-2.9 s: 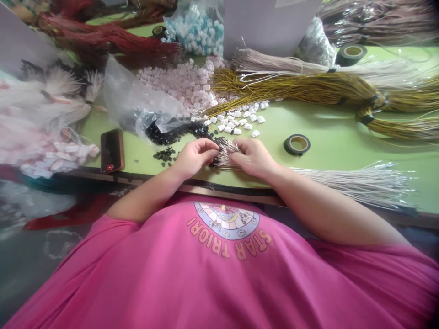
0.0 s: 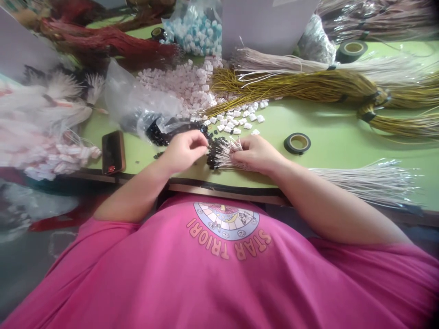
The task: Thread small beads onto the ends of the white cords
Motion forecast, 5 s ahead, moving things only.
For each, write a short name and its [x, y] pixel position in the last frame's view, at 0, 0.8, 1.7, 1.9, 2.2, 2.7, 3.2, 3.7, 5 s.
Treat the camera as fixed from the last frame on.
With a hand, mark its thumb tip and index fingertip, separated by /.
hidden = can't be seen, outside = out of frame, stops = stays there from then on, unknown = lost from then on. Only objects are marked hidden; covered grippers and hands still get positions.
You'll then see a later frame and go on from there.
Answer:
bundle of white cords with black beads: [336, 177] [335, 177] [342, 178] [343, 178] [346, 179] [341, 178] [339, 177] [339, 177] [331, 177]
left hand: [207, 149]/[206, 147] [222, 155]/[222, 156] [229, 159]/[225, 161] [231, 159]/[225, 161] [228, 160]/[228, 160] [227, 157]/[228, 149] [227, 156]/[228, 151] [228, 159]/[230, 155] [179, 154]/[183, 152]

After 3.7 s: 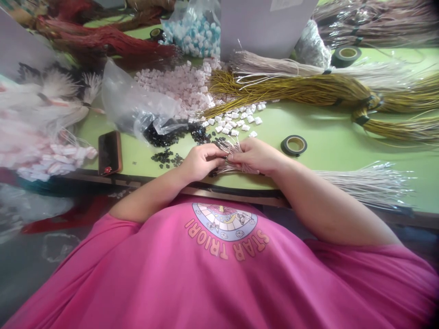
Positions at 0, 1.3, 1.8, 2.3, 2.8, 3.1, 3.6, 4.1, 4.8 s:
bundle of white cords with black beads: [335, 179] [327, 179] stops
left hand: [226, 160]/[228, 156] [177, 155]/[181, 153] [216, 160]/[216, 154] [222, 159]/[223, 154] [224, 161]/[225, 158] [223, 167]/[221, 165] [181, 156]/[185, 155] [185, 154]/[189, 152] [220, 157]/[219, 150]
right hand: [230, 159]/[238, 165] [229, 159]/[229, 161] [227, 158]/[229, 162] [226, 157]/[233, 163] [228, 158]/[234, 164] [226, 159]/[230, 164] [229, 159]/[230, 161] [230, 160]/[234, 164] [228, 159]/[228, 164]

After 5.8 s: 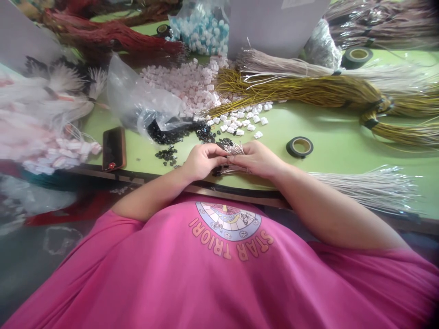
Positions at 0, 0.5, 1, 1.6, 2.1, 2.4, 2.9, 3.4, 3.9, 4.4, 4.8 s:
bundle of white cords with black beads: [333, 181] [335, 182] [335, 183] [336, 182] [334, 181] [334, 181] [336, 182] [340, 182] [346, 184] [342, 180] [341, 180]
left hand: [229, 160]/[227, 156] [226, 162]/[225, 159] [222, 161]/[222, 155] [229, 165]/[227, 159] [214, 165]/[219, 161] [176, 150]/[180, 147] [208, 154]/[208, 151] [231, 158]/[228, 153] [232, 158]/[229, 152] [233, 158]/[232, 153] [231, 159]/[233, 155]
right hand: [228, 160]/[228, 165] [227, 162]/[231, 167] [228, 160]/[227, 166] [226, 164]/[225, 167] [232, 161]/[231, 160] [235, 159]/[236, 162] [235, 160]/[235, 164] [238, 161]/[240, 163] [234, 158]/[239, 162] [234, 157]/[243, 164] [236, 158]/[242, 165]

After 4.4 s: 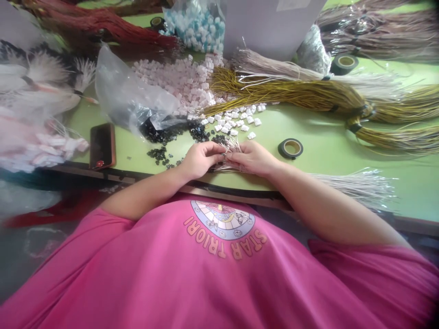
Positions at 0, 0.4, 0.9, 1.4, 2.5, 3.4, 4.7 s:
left hand: [227, 158]/[226, 153] [225, 159]/[227, 155] [223, 165]/[224, 163] [172, 156]/[175, 156] [224, 157]/[223, 152] [225, 160]/[227, 158] [211, 155]/[209, 152]
right hand: [228, 158]/[237, 164] [230, 158]/[235, 165] [232, 158]/[229, 157] [234, 160]/[233, 164] [228, 155]/[237, 164] [227, 157]/[226, 163] [234, 159]/[234, 162]

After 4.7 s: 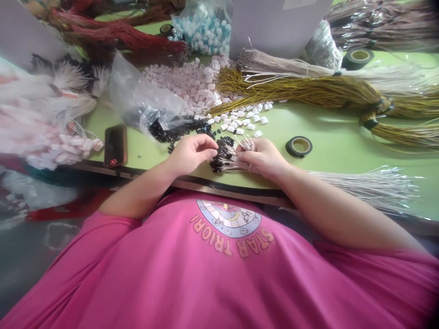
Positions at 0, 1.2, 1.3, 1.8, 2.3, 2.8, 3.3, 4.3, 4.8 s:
left hand: [217, 152]/[215, 150] [229, 157]/[225, 149] [229, 157]/[225, 149] [230, 159]/[228, 152] [231, 159]/[228, 153] [227, 159]/[227, 156] [179, 144]/[180, 143] [230, 154]/[231, 149] [231, 156]/[231, 151]

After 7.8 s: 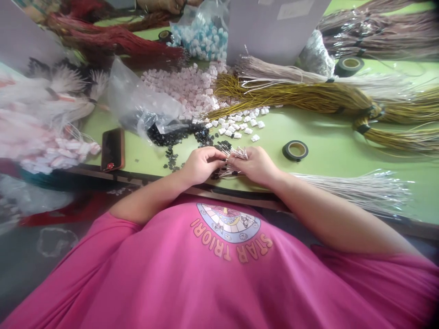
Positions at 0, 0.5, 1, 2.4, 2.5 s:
left hand: [225, 162]/[227, 159] [226, 161]/[228, 159] [205, 159]/[208, 155] [230, 162]/[230, 155] [230, 163]/[230, 157]
right hand: [229, 159]/[236, 167] [230, 159]/[236, 167] [234, 160]/[236, 164] [236, 163]/[242, 165] [237, 163]/[243, 164]

